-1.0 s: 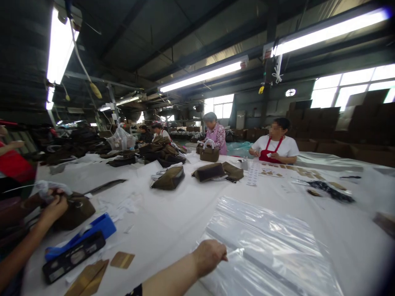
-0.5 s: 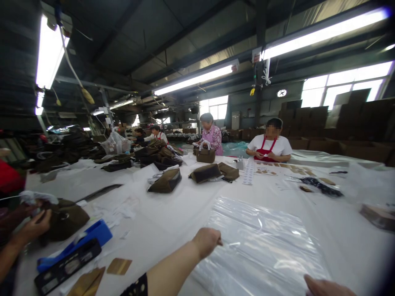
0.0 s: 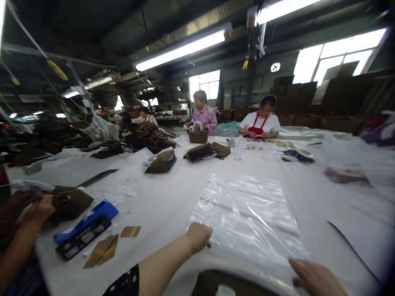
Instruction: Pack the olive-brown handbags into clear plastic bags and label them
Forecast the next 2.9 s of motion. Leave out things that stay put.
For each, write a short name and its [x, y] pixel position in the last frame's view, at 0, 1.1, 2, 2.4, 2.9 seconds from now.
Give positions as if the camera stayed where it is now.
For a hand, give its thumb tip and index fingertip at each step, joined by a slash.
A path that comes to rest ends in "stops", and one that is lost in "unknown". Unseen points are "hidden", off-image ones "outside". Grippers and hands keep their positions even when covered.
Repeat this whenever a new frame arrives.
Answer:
olive-brown handbag: [231, 285] [231, 285] [231, 285] outside outside
clear plastic bag: [247, 226] [244, 267] outside outside outside
left hand: [210, 246]/[207, 237] [182, 267]/[196, 257] outside outside outside
right hand: [291, 273]/[291, 274] outside outside outside outside

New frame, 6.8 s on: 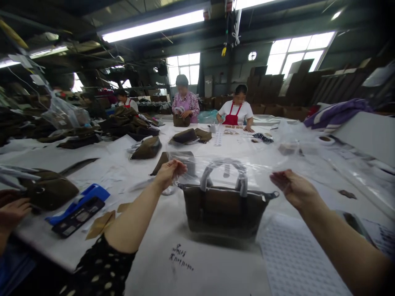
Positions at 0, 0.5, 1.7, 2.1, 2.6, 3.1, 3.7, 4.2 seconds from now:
olive-brown handbag: [225, 210] [211, 217] [207, 203] [207, 203] [207, 203] [207, 203] [207, 203] [212, 210]
clear plastic bag: [225, 196] [212, 241] [210, 233] stops
white sheet of sticker labels: [299, 259] [299, 259] [308, 274] [331, 269] [334, 267] [323, 265] outside outside
small white sticker label: hidden hidden hidden hidden hidden [308, 226] [250, 197] [190, 191]
left hand: [177, 162]/[179, 166] [180, 241]/[180, 250] [285, 226]/[279, 219] [306, 236]/[302, 224] [313, 244]/[307, 226] [299, 235]/[293, 215] [236, 222]/[239, 214] [197, 219]/[197, 205]
right hand: [286, 172]/[287, 176] [255, 248]/[255, 260] outside [314, 234]/[308, 226] [317, 246]/[316, 246] [311, 240]/[310, 228] [251, 196]/[252, 202] [189, 189]/[192, 192]

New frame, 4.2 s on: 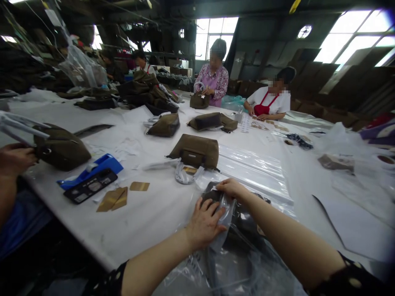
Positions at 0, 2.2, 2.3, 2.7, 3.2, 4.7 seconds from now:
olive-brown handbag: [238, 215] [245, 242] [252, 254] [259, 265] [279, 189] [242, 231]
clear plastic bag: [231, 238] [238, 240] [244, 254] [273, 244] [289, 198] [241, 266]
right hand: [215, 186]/[219, 191] outside/[374, 277] outside/[371, 274] outside outside unknown

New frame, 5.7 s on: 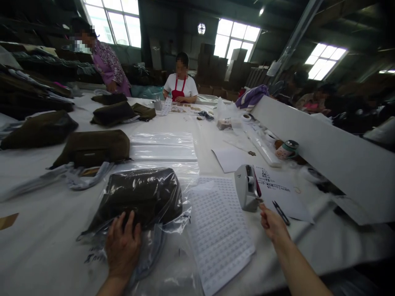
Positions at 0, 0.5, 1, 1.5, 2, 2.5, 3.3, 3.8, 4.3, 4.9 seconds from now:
olive-brown handbag: [139, 199] [141, 204] [137, 206] [145, 196] [151, 196] [146, 219] [143, 213] [142, 212] [142, 209] [138, 220]
clear plastic bag: [143, 226] [147, 231] [145, 231] [147, 225] [150, 208] [141, 237] [141, 230] [139, 228] [137, 224] [136, 235]
strip of clear tape: [260, 203] [178, 208] [146, 188] hidden hidden hidden hidden hidden hidden hidden
strip of clear tape: hidden hidden hidden hidden hidden hidden hidden [262, 194] [256, 209] [124, 234]
left hand: [137, 225]/[132, 211] [134, 228]/[119, 218] [135, 232]/[130, 219] [106, 271]/[119, 244] [110, 286]/[123, 283] outside [139, 256]/[134, 236] [139, 250]/[132, 232] [139, 250]/[131, 232] [138, 256]/[124, 238]
right hand: [263, 201]/[261, 206] [175, 208]/[186, 209] [149, 186]/[149, 181] [182, 247]/[174, 250] [179, 228]/[181, 231] [164, 248]/[172, 236] [131, 248]/[124, 227] [265, 191]/[271, 188] [255, 212]/[264, 220] [115, 246]/[127, 232]

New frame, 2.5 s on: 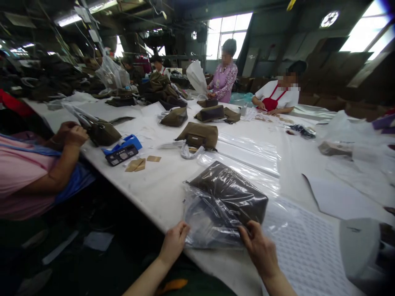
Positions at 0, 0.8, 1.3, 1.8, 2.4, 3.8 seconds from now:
olive-brown handbag: [230, 197] [228, 191] [226, 191] [226, 188] [226, 194] [226, 198]
clear plastic bag: [223, 207] [224, 203] [221, 200] [221, 197] [222, 203] [224, 209]
strip of clear tape: hidden hidden outside [393, 293] [216, 197] hidden
left hand: [186, 226]/[187, 230] [218, 219]/[218, 203] [217, 216]/[218, 199] [218, 215]/[218, 199] [218, 219]/[214, 200] [197, 176]/[196, 182]
right hand: [241, 229]/[245, 225] [217, 209]/[216, 192] outside outside [210, 200]/[217, 197] [260, 226]/[265, 224]

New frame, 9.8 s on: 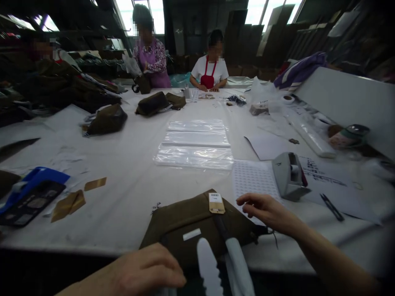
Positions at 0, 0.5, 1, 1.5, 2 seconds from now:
olive-brown handbag: hidden [200, 229] [199, 233] [196, 241] hidden
right hand: [244, 206]/[238, 204] [235, 206]/[237, 212] [258, 205]/[254, 197] [227, 209]/[221, 204] unknown

